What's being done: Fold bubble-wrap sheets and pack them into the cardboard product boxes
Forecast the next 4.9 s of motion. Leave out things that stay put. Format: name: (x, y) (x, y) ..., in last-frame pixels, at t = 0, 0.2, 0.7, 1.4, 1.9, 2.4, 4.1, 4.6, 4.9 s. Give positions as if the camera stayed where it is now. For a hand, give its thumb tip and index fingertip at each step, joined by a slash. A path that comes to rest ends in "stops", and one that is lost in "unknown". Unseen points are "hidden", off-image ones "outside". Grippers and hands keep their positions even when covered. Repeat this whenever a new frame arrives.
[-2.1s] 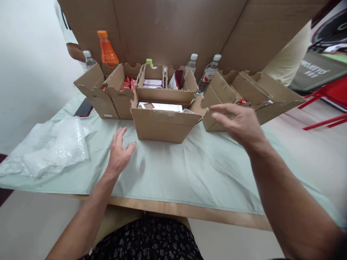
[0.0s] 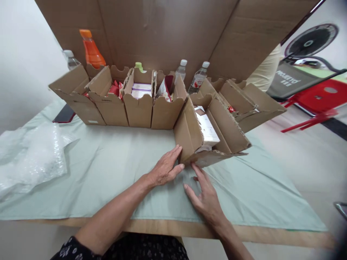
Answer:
cardboard box holding a white carton: (209, 134) (203, 120) (198, 108) (197, 97) stops
cardboard box holding a red-and-white pouch: (168, 101) (168, 101) (168, 101) (166, 100) (198, 154) (188, 149) (166, 124) stops
clear bubble-wrap sheet: (48, 152) (48, 152) (48, 152) (48, 152) (48, 152) (48, 152) (48, 152) (47, 149) (65, 152)
left hand: (184, 167)/(183, 148) (183, 166)/(183, 150) (180, 169)/(185, 157) (173, 159)/(177, 153) (130, 144)/(126, 132) (153, 179)/(144, 156) outside outside outside
right hand: (187, 183)/(191, 164) (184, 165)/(189, 147) (181, 148)/(181, 136) (169, 108)/(167, 101) (244, 186)/(242, 173) (197, 174)/(199, 177) (159, 172)/(156, 169) (59, 153)/(64, 149) (69, 157)/(74, 157)

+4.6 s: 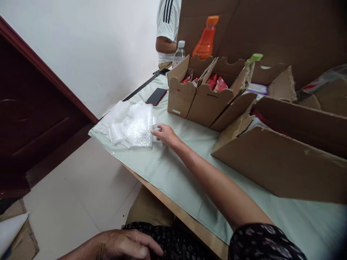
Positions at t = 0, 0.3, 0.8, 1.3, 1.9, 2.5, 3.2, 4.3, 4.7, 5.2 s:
cardboard box holding a red-and-white pouch: (287, 152) (287, 152) (287, 152) (287, 152) (287, 152) (288, 154) (297, 155) stops
clear bubble-wrap sheet: (141, 126) (156, 134) (233, 199) (229, 198) (244, 222) (240, 222) (244, 220) (247, 219) (252, 221) (256, 221)
left hand: outside outside outside (204, 208)/(204, 183) (216, 180)/(208, 179) (231, 165)/(229, 144) (228, 211)/(237, 193) (207, 228)/(215, 210) (209, 192)/(211, 184) (221, 194)/(227, 176)
right hand: (151, 133)/(153, 131) (164, 141)/(166, 143) (268, 209)/(260, 201) (269, 222)/(253, 214) (306, 218)/(292, 211) (296, 194)/(290, 184) (263, 220)/(256, 198) outside outside/(308, 238) (293, 250)/(312, 236)

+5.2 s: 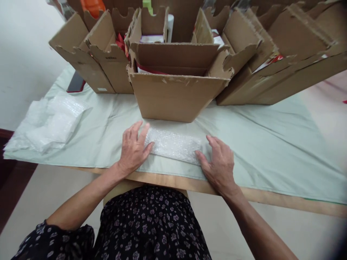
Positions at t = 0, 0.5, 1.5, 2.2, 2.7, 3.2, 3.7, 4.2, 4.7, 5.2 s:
clear bubble-wrap sheet: (173, 145) (170, 145) (167, 145) (171, 144) (170, 144) (165, 147) (149, 145) (147, 151) (147, 147) (148, 145)
left hand: (152, 140)/(151, 125) (165, 151)/(163, 135) (163, 150)/(159, 134) (157, 148)/(156, 138) (154, 149)/(154, 143) (143, 145)/(154, 145) (146, 174)/(154, 161) (139, 174)/(144, 172) (136, 159)/(138, 155) (141, 164)/(142, 154)
right hand: (195, 150)/(202, 135) (170, 157)/(169, 139) (172, 162)/(172, 149) (187, 163)/(183, 152) (194, 155)/(187, 152) (187, 165)/(179, 162) (160, 170)/(156, 174) (156, 182)/(149, 164) (156, 159)/(155, 157) (156, 163)/(151, 159)

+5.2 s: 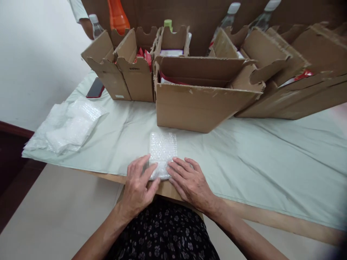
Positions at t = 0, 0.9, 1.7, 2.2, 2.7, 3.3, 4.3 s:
clear bubble-wrap sheet: (163, 155) (163, 154) (164, 169) (179, 175) (329, 27) (198, 82) (177, 109)
left hand: (155, 175)/(157, 165) (154, 160)/(155, 150) (163, 171)/(163, 159) (176, 178)/(180, 178) (179, 137)/(183, 137) (180, 138)/(185, 138) (172, 133)/(177, 134)
right hand: (171, 176)/(166, 171) (168, 170)/(165, 164) (173, 171)/(172, 165) (189, 168)/(187, 164) (323, 34)/(325, 42) (216, 79)/(212, 88) (249, 55)/(235, 60)

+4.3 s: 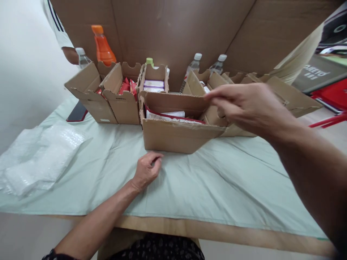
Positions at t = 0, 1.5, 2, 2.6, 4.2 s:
cardboard box holding a red-and-white pouch: (179, 126) (175, 147) (172, 139) (184, 133) (184, 93)
right hand: (212, 101)/(203, 101) (201, 154)/(201, 135) (204, 121)/(195, 109) (202, 127)/(190, 125) (169, 115)/(164, 101)

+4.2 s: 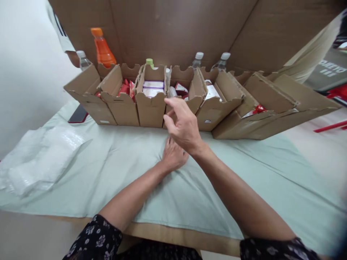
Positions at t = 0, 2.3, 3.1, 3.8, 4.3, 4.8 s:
cardboard box holding a red-and-white pouch: (183, 94) (189, 89) (189, 89) hidden hidden hidden
clear bubble-wrap sheet: hidden (69, 157) (178, 197) (167, 193) (173, 191) (173, 203)
left hand: (188, 148)/(188, 132) (65, 173)/(67, 159) (158, 201)/(173, 199) (139, 182)/(142, 169) (149, 194)/(153, 173) (170, 200)/(180, 192)
right hand: (166, 117)/(160, 102) (205, 161)/(204, 158) (200, 188)/(192, 187) (190, 192)/(189, 182) (201, 189)/(198, 190) (190, 197)/(187, 194)

